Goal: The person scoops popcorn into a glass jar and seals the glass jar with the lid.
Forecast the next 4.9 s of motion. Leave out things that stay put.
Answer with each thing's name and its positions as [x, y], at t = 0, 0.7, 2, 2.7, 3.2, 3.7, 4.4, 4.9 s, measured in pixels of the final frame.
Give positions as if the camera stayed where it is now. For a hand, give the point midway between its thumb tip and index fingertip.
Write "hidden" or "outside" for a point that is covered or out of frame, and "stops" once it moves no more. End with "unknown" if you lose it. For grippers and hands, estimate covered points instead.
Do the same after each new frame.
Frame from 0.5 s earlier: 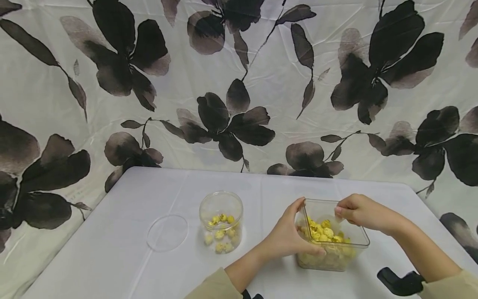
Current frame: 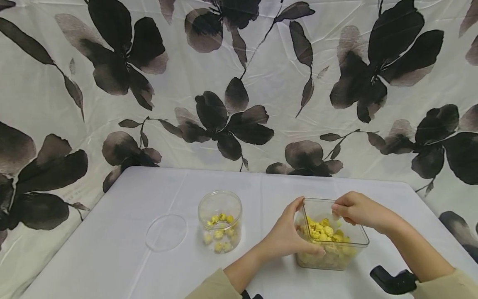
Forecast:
translucent plastic scoop: [326, 223] [327, 225] [328, 226] [328, 227] [328, 226] [330, 225] [334, 230] [334, 231]
right hand: [324, 214] [325, 215] [333, 216] [334, 220] [333, 218] [336, 217] [344, 223] [345, 226]

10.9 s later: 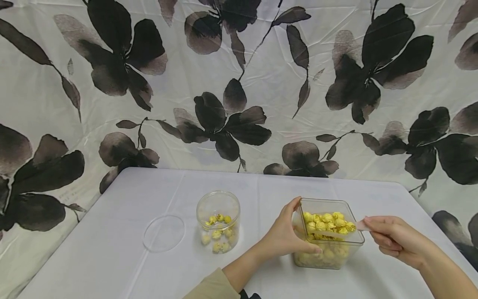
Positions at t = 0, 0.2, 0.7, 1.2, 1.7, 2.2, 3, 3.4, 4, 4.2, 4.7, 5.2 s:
translucent plastic scoop: [334, 227] [334, 227] [335, 228] [337, 227] [336, 224] [337, 223] [340, 225] [345, 223] [344, 220] [343, 218] [344, 216] [344, 209]
right hand: [352, 221] [352, 222] [354, 223] [356, 223] [356, 222] [357, 220] [361, 223] [367, 222] [366, 219] [365, 216] [367, 213] [367, 209]

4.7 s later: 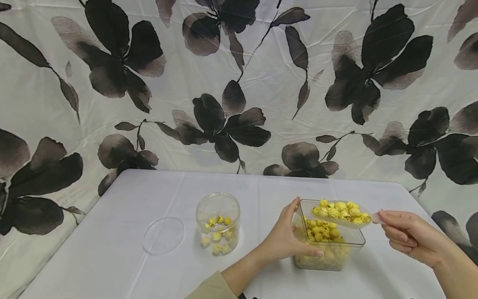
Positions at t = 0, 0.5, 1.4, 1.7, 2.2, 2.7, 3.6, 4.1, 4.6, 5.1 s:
translucent plastic scoop: [344, 217] [344, 210] [333, 199] [328, 196] [312, 191] [282, 190] [249, 195] [238, 200] [235, 199] [241, 194]
left hand: [302, 219] [296, 216] [242, 195] [205, 188] [197, 209] [201, 211] [205, 213] stops
right hand: [367, 214] [367, 210] [355, 198] [351, 195] [335, 189] [301, 187] [267, 187] [252, 189] [246, 186] [256, 183]

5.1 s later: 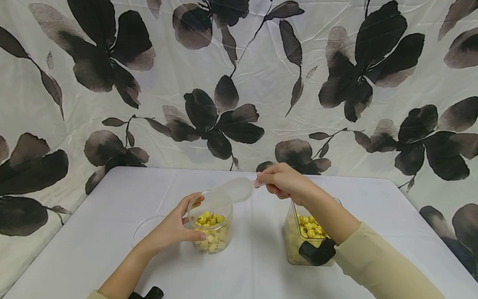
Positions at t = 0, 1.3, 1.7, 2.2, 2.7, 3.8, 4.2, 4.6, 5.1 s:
translucent plastic scoop: [234, 192] [264, 174] [275, 171] [299, 164] [329, 179] [328, 221] [319, 222] stops
left hand: [199, 212] [193, 205] [193, 196] [239, 196] [288, 215] [294, 216] stops
right hand: [249, 181] [284, 171] [297, 168] [323, 164] [346, 173] [333, 216] [327, 220] [323, 214] [318, 213]

